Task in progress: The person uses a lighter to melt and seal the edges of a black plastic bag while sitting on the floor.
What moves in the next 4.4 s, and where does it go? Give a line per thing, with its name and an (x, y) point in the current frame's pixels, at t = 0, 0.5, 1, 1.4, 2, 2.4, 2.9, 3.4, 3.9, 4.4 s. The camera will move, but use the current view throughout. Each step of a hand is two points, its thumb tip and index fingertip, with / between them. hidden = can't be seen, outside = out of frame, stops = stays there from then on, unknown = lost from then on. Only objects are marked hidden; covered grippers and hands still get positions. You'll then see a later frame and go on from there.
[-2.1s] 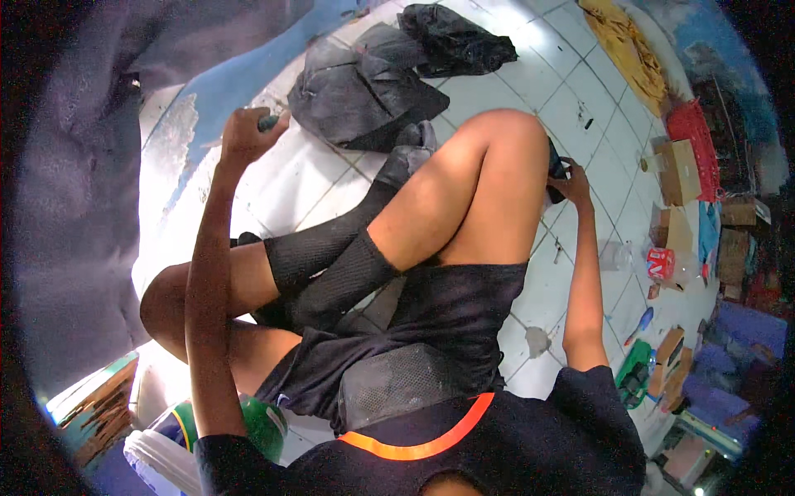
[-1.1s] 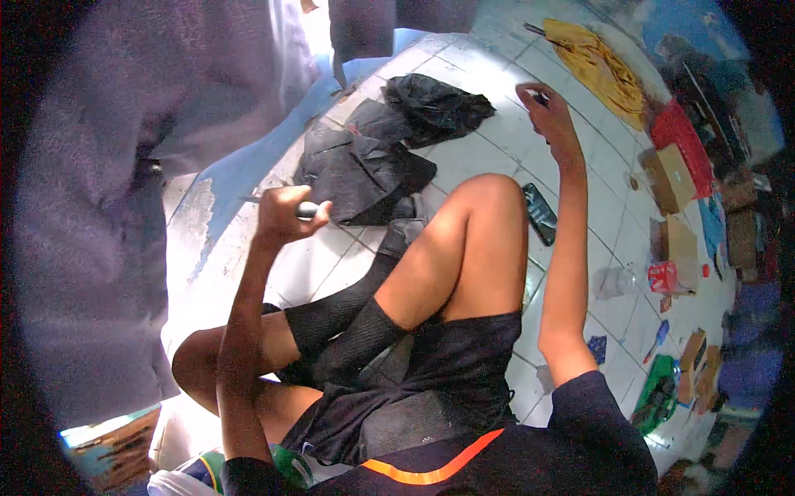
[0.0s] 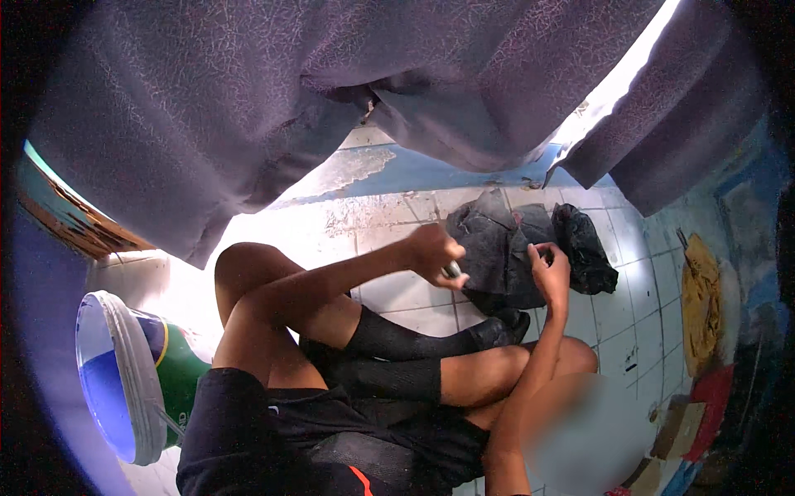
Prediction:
knife with green handle: (447, 262) (417, 220) (452, 268) (455, 260) (442, 246) (441, 249) (428, 253) (420, 235) (440, 225) (420, 233)
left hand: (454, 277)/(436, 254) (439, 245)/(421, 231) (457, 282)/(441, 262) (451, 271)/(439, 251) (442, 261)/(438, 236) (452, 272)/(438, 252) (438, 274)/(426, 253) (436, 268)/(424, 247) (446, 245)/(430, 224) (431, 251)/(417, 229)

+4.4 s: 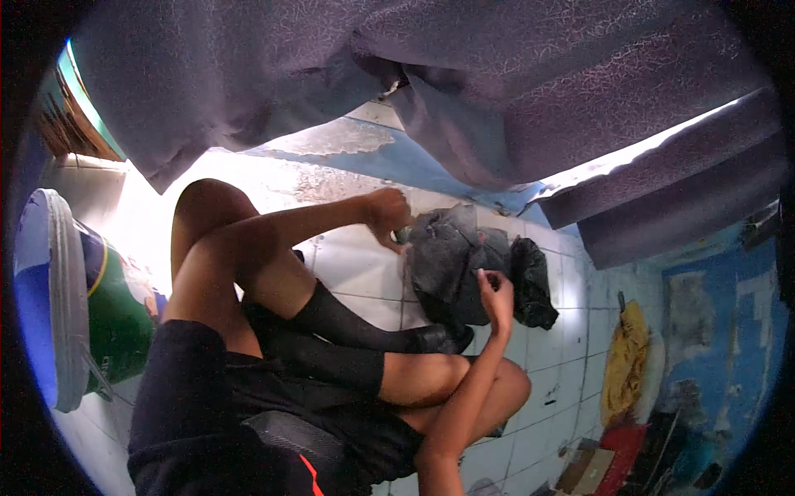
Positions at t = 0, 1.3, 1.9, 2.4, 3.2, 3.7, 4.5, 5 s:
knife with green handle: (399, 228) (390, 220) (380, 219) (419, 273) (398, 228) (411, 250) (395, 199) (398, 189)
left hand: (404, 249)/(397, 224) (407, 258)/(402, 234) (398, 254)/(392, 231) (420, 288)/(416, 260) (414, 275)/(404, 253) (405, 267)/(398, 242) (401, 216)/(407, 207) (426, 222)/(429, 208)

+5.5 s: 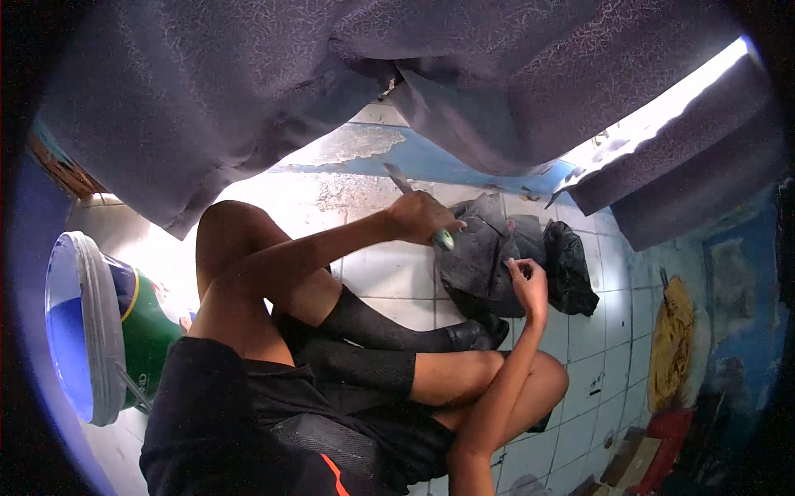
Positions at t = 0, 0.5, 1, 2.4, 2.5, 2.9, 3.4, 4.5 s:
knife with green handle: (421, 208) (400, 203) (424, 211) (411, 211) (421, 212) (416, 209) (429, 212) (387, 194)
left hand: (431, 234)/(448, 220) (414, 227)/(427, 216) (435, 241)/(452, 231) (411, 223)/(421, 213) (415, 225)/(423, 215) (419, 225)/(420, 218) (424, 223)/(426, 216) (400, 215)/(399, 209)

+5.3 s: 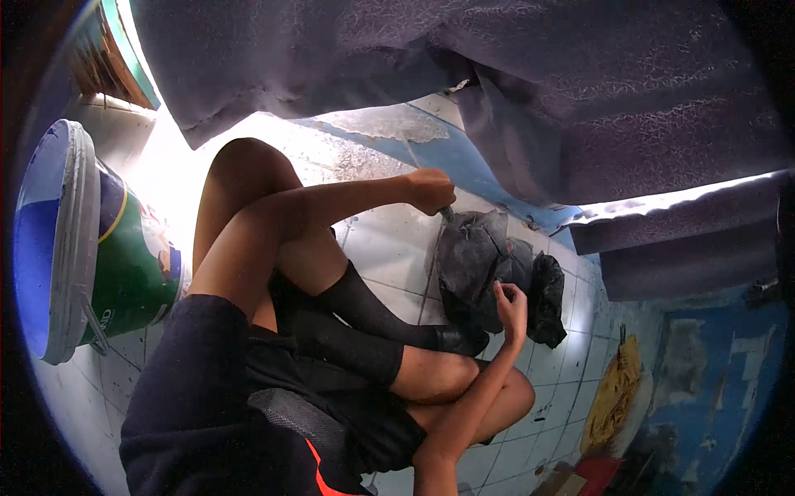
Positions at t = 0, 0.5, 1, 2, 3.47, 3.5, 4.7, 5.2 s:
knife with green handle: (434, 192) (436, 195) (428, 193) (462, 212) (448, 209) (446, 214) (440, 212) (436, 203)
left hand: (436, 207)/(436, 202) (434, 207)/(437, 205) (427, 208)/(431, 205) (459, 220)/(460, 213) (445, 211)/(450, 209) (438, 211)/(443, 208) (435, 216)/(435, 210) (430, 212)/(430, 207)

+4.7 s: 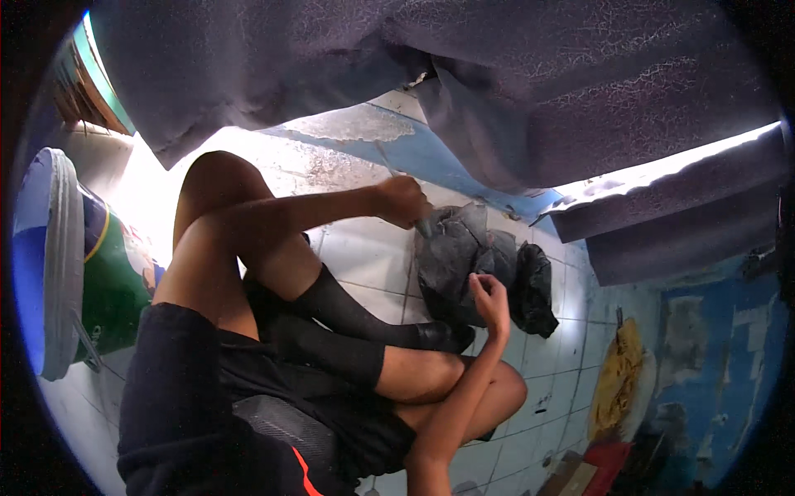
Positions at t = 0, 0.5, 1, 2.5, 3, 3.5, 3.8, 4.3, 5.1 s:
knife with green handle: (410, 206) (405, 197) (397, 205) (419, 220) (422, 235) (401, 236) (419, 251) (383, 205) (385, 217)
small black lighter: (486, 285) (483, 290) (526, 300) hidden (532, 423) (524, 350) (512, 288) (508, 283) (507, 283)
left hand: (405, 211)/(405, 204) (400, 207)/(400, 202) (394, 211)/(394, 204) (425, 227)/(421, 223) (433, 264)/(418, 240) (416, 258)/(394, 236) (427, 275)/(408, 249) (389, 233)/(374, 210) (388, 259)/(379, 232)
right hand: (472, 274)/(473, 280) (469, 275)/(471, 281) (517, 290)/(515, 291) (482, 406)/(500, 415) (530, 409)/(536, 416) (549, 285)/(541, 286) (529, 278)/(517, 277) (526, 271)/(513, 273) (522, 270)/(509, 271)

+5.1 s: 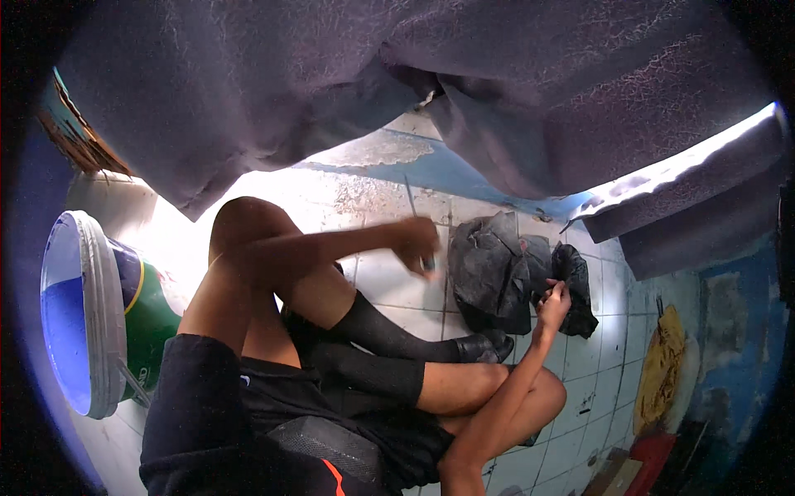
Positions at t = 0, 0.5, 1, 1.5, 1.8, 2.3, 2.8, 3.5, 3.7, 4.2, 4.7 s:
knife with green handle: (421, 239) (432, 252) (420, 231) (437, 243) (443, 250) (421, 233) (410, 216) (432, 243) (423, 222) (443, 232) (428, 205)
left hand: (427, 281)/(417, 254) (437, 286)/(424, 257) (432, 256)/(414, 230) (445, 277)/(429, 250) (452, 295)/(439, 265) (432, 261)/(416, 235) (424, 237)/(402, 217) (440, 270)/(426, 245) (436, 245)/(424, 230) (454, 254)/(439, 232) (449, 214)/(432, 206)

